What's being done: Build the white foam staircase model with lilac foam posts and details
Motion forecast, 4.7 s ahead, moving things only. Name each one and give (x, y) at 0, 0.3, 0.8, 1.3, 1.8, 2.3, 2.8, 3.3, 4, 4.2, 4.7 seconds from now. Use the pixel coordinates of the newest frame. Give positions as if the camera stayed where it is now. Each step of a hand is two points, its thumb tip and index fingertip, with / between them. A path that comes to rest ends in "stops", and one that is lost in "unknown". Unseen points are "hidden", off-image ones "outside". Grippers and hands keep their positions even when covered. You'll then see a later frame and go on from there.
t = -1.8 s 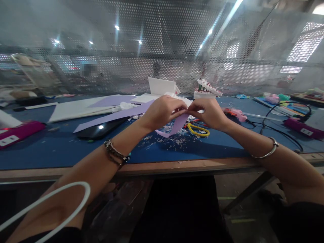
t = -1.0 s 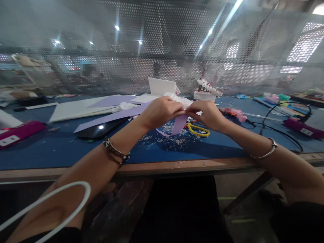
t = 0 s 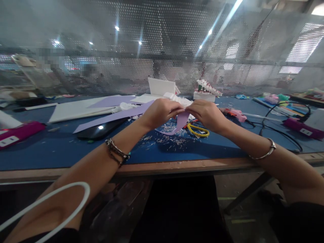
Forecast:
lilac foam strip with a rolled end: (181, 122) (182, 121) (179, 126) (178, 128) (178, 126) (177, 124) (173, 122) (171, 123) (174, 122) stops
left hand: (184, 110)/(182, 112) (183, 110)/(182, 112) (185, 114)/(182, 115) (185, 117)/(185, 117) (186, 115)/(185, 116) (187, 112)/(186, 113) (189, 110)/(185, 112) (187, 110)/(185, 112) (190, 112)/(180, 118) stops
right hand: (188, 111)/(185, 113) (189, 111)/(185, 112) (188, 116)/(187, 118) (188, 120)/(189, 122) (186, 118)/(188, 119) (185, 116)/(189, 119) (181, 112)/(190, 115) (185, 113)/(189, 119) (181, 115)/(193, 115) (181, 115)/(193, 115) (184, 115)/(192, 114)

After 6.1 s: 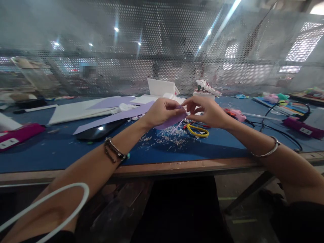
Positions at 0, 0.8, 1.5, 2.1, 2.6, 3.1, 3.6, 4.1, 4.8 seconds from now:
lilac foam strip with a rolled end: (173, 121) (172, 126) (172, 119) (182, 127) (181, 130) (182, 129) (184, 123) (180, 115) (197, 102)
left hand: (186, 111)/(184, 113) (186, 120)/(182, 124) (179, 113)/(178, 118) (192, 117)/(183, 120) unknown
right hand: (186, 118)/(183, 107) (184, 129)/(181, 115) (186, 119)/(183, 109) (189, 118)/(180, 112) (185, 116)/(178, 113) (187, 115)/(178, 113) (190, 114)/(182, 109) (188, 115)/(187, 105) (188, 107)/(190, 98)

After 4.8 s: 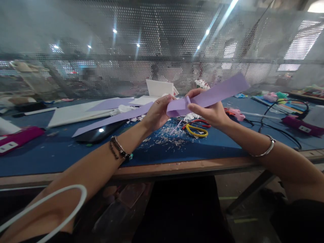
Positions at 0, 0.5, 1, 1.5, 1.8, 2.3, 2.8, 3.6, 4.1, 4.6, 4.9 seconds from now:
lilac foam strip with a rolled end: (195, 102) (177, 105) (170, 103) (195, 128) (193, 128) (183, 122) (178, 104) (185, 111) (177, 102) (182, 95) (186, 113)
left hand: (172, 95)/(174, 106) (169, 96)/(167, 113) (168, 95)/(171, 109) (183, 122)/(191, 116) (187, 117)/(189, 114) (185, 117)/(190, 115) (186, 121)/(192, 118) (177, 108)/(189, 98) (175, 96)/(166, 96) (180, 100)/(180, 101) (190, 126)/(190, 117)
right hand: (185, 107)/(188, 98) (190, 106)/(193, 96) (186, 117)/(189, 109) (187, 115)/(186, 111) (186, 117)/(186, 112) (184, 120)/(185, 115) (181, 121)/(182, 117) (186, 111)/(190, 104) (181, 122)/(183, 113) (182, 123)/(185, 117) (185, 120)/(187, 115)

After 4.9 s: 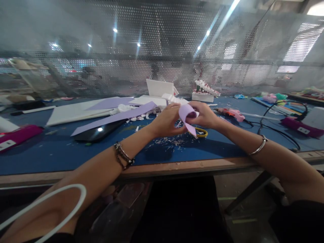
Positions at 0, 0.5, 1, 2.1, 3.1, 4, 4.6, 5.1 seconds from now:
lilac foam strip with a rolled end: (186, 113) (180, 107) (185, 111) (180, 103) (187, 100) (193, 107) (185, 111) (181, 115)
left hand: (190, 126)/(190, 117) (190, 121)/(194, 115) (177, 109)/(189, 98) (183, 106)/(180, 109) (187, 117)/(190, 118) (187, 118)/(188, 107) (179, 112)/(188, 98) (182, 118)/(191, 108)
right hand: (185, 120)/(187, 115) (182, 121)/(187, 117) (185, 108)/(188, 104) (182, 118)/(185, 110) (182, 120)/(180, 111) (183, 117)/(182, 112) (188, 113)/(191, 103) (188, 119)/(189, 108)

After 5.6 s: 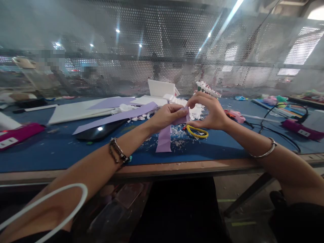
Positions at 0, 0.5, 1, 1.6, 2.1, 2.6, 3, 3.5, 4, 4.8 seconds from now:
lilac foam strip with a rolled end: (175, 122) (175, 124) (176, 121) (185, 116) (184, 109) (193, 116) (188, 106) (188, 108) (189, 109) (186, 112)
left hand: (191, 111)/(182, 120) (189, 114)/(184, 119) (189, 110)/(182, 118) (182, 106)/(185, 113) (187, 126)/(192, 119) (189, 120)/(189, 115) (179, 108)/(190, 98) (179, 108)/(186, 102) (181, 108)/(186, 104) (186, 112)/(191, 103)
right hand: (187, 123)/(188, 110) (187, 122)/(185, 111) (187, 121)/(186, 110) (191, 116)/(191, 106) (188, 122)/(186, 115) (186, 121)/(186, 113) (191, 110)/(191, 103) (193, 112)/(194, 105) (195, 114)/(196, 106) (189, 119)/(193, 112)

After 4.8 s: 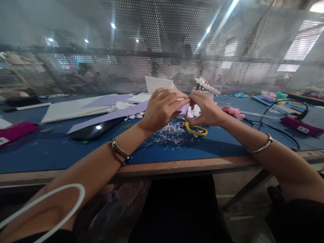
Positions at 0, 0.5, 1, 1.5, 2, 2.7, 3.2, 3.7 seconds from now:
lilac foam strip with a rolled end: (185, 109) (177, 121) (181, 114) (190, 111) (178, 113) (190, 111) (190, 112) (182, 104)
right hand: (187, 116)/(192, 109) (181, 124)/(179, 113) (181, 122)/(177, 108) (185, 116)/(186, 108) (188, 115)/(190, 106) (187, 119)/(186, 109) (185, 120)/(187, 113) (191, 110)/(192, 103)

